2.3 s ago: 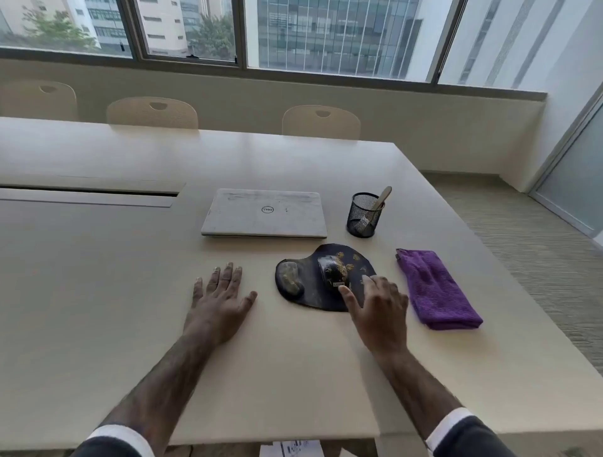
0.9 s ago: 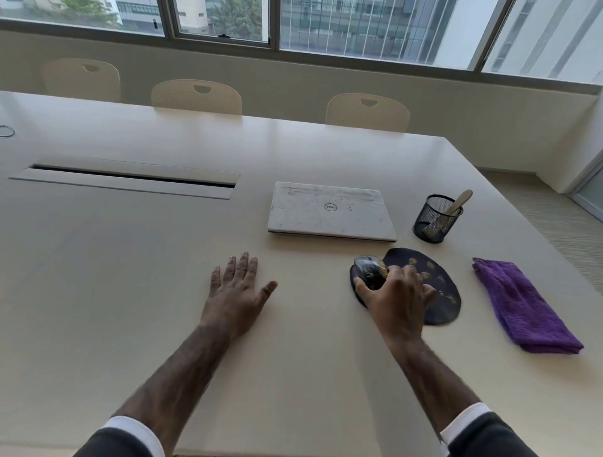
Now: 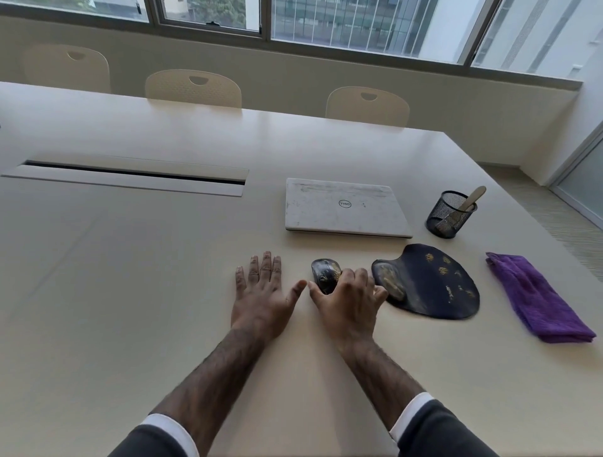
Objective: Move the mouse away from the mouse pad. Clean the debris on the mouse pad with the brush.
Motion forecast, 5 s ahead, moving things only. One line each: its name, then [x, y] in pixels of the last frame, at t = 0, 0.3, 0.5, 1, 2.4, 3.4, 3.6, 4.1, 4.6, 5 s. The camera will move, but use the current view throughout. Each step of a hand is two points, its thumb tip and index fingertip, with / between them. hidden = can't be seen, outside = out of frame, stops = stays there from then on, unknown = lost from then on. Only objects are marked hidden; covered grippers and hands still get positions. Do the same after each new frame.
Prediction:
small wooden-handled brush: [463, 208] [463, 208] [463, 208] [463, 208] [463, 208] [463, 208] [462, 208] [457, 203] [469, 214] [456, 247]
left hand: [300, 281]/[274, 253] [298, 279]/[273, 254] [300, 278]/[279, 255] [311, 291]/[303, 263] [421, 278]/[386, 248] [438, 315]/[396, 261] [441, 321]/[396, 262] [445, 319]/[398, 259] [443, 318]/[396, 258] [443, 318]/[392, 260]
right hand: [309, 284]/[341, 286] [305, 281]/[342, 289] [311, 287]/[344, 293] [311, 290]/[341, 296] [487, 279]/[475, 267] [505, 218]/[502, 218] [489, 188]/[493, 204] [471, 182]/[474, 185] [493, 199]/[492, 203] [467, 241]/[468, 240]

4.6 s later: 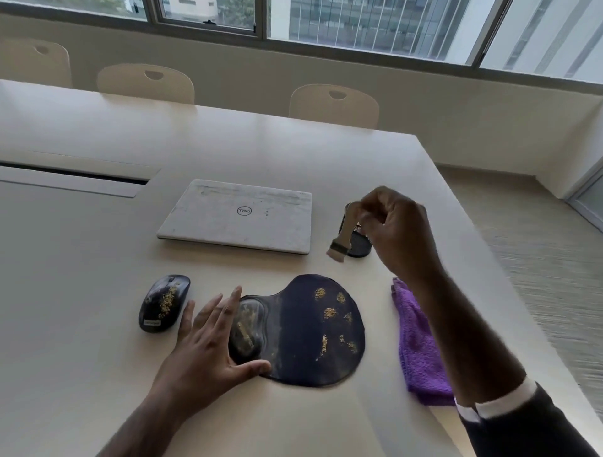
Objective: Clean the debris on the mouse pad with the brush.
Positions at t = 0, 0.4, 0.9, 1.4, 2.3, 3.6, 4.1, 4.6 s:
small wooden-handled brush: [346, 233] [341, 272] [336, 271] [332, 275] [333, 276] [350, 310] [337, 276] [329, 264]
right hand: [358, 215]/[358, 220] [340, 265]/[340, 265] [333, 272]/[333, 278] [327, 277]/[329, 282] [324, 267]/[332, 278] [339, 291]/[346, 311] [326, 265]/[331, 281] [314, 257]/[322, 271]

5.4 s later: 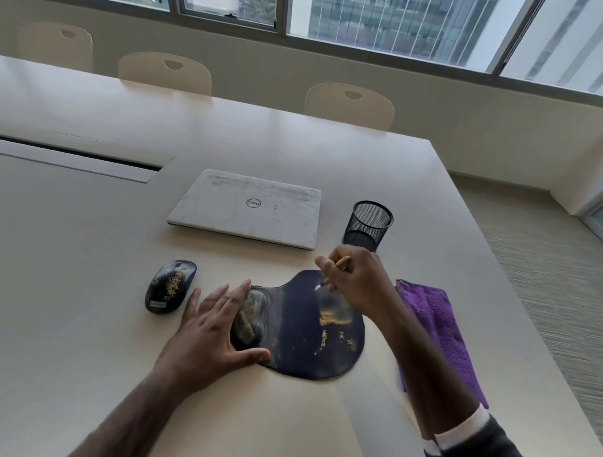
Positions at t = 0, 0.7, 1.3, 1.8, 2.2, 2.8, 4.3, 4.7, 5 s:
small wooden-handled brush: [335, 270] [368, 310] [341, 308] [342, 266] [349, 293] [334, 278] [344, 303] [360, 309] [345, 338]
right hand: [317, 263]/[328, 281] [361, 288]/[361, 321] [324, 289]/[339, 320] [329, 252]/[334, 275] [333, 268]/[340, 293] [315, 259]/[327, 280] [324, 277]/[344, 309] [342, 285]/[358, 320] [318, 315]/[342, 351]

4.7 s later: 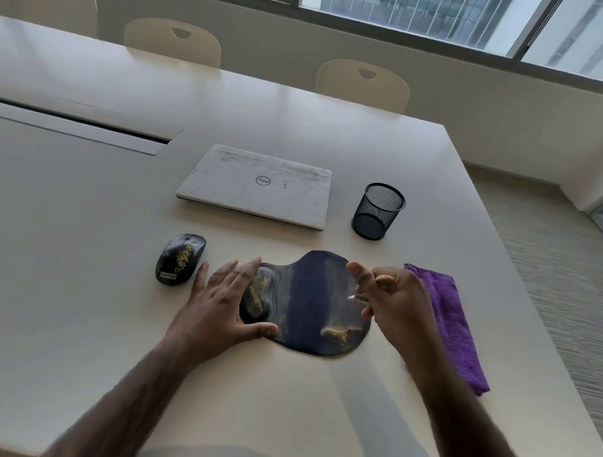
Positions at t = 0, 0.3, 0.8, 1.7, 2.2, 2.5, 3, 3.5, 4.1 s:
small wooden-handled brush: [370, 288] [354, 315] [354, 302] [357, 315] [364, 319] [347, 324] [365, 335] [349, 343] [351, 252]
right hand: [355, 264]/[367, 299] [330, 292]/[351, 328] [336, 275]/[350, 310] [335, 293]/[358, 327] [345, 296]/[365, 332] [324, 311]/[350, 339] [343, 311]/[359, 345] [328, 318]/[347, 349] [336, 227]/[351, 254]

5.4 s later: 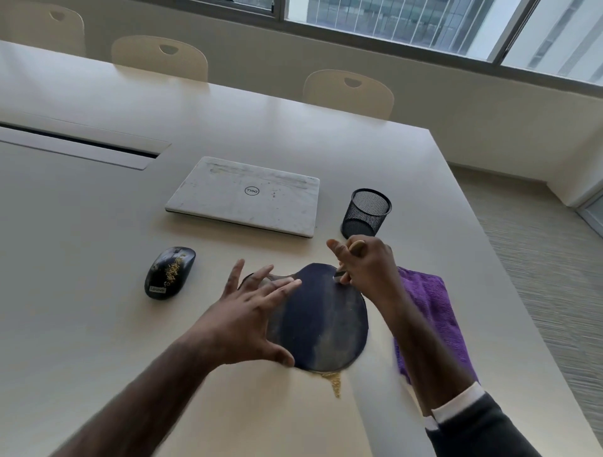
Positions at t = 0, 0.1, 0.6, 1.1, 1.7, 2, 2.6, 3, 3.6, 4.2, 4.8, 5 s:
small wooden-handled brush: [349, 261] [345, 258] [345, 267] [349, 261] [345, 282] [329, 241] [337, 274] [337, 283] [337, 268] [330, 296] [337, 319] [349, 300]
dark mouse pad with wrist rest: [308, 318] [307, 315] [299, 304] stops
left hand: [298, 358]/[299, 273] [298, 359]/[299, 276] [300, 347]/[284, 268] [301, 348]/[284, 267] [300, 347]/[285, 268] [300, 346]/[286, 267] [300, 348]/[287, 269] [298, 347]/[287, 276] stops
right hand: [330, 241]/[347, 263] [324, 239]/[342, 261] [327, 248]/[344, 272] [334, 244]/[347, 268] [321, 259]/[339, 283] [315, 218]/[327, 245] [314, 256]/[333, 280] [312, 259]/[331, 287] [324, 244]/[339, 273] [309, 269]/[331, 301] [314, 288]/[343, 321] [334, 275]/[351, 309]

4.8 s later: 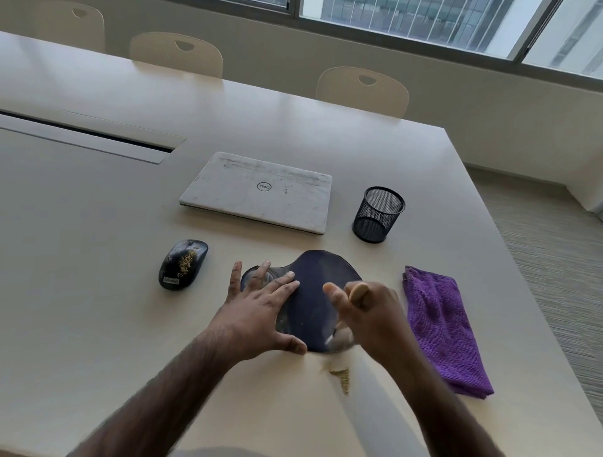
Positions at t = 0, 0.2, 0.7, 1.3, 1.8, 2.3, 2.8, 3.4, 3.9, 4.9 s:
small wooden-handled brush: [348, 316] [360, 298] [366, 272] [369, 260] [353, 265] [365, 281] [357, 285] [352, 306] [338, 332] [373, 304]
right hand: [325, 285]/[354, 318] [346, 272]/[362, 307] [354, 249]/[365, 280] [354, 234]/[364, 261] [350, 252]/[352, 266] [359, 274]/[356, 281] [350, 290]/[346, 290] [345, 313]/[340, 318] [333, 338]/[326, 337] [366, 310]/[360, 312]

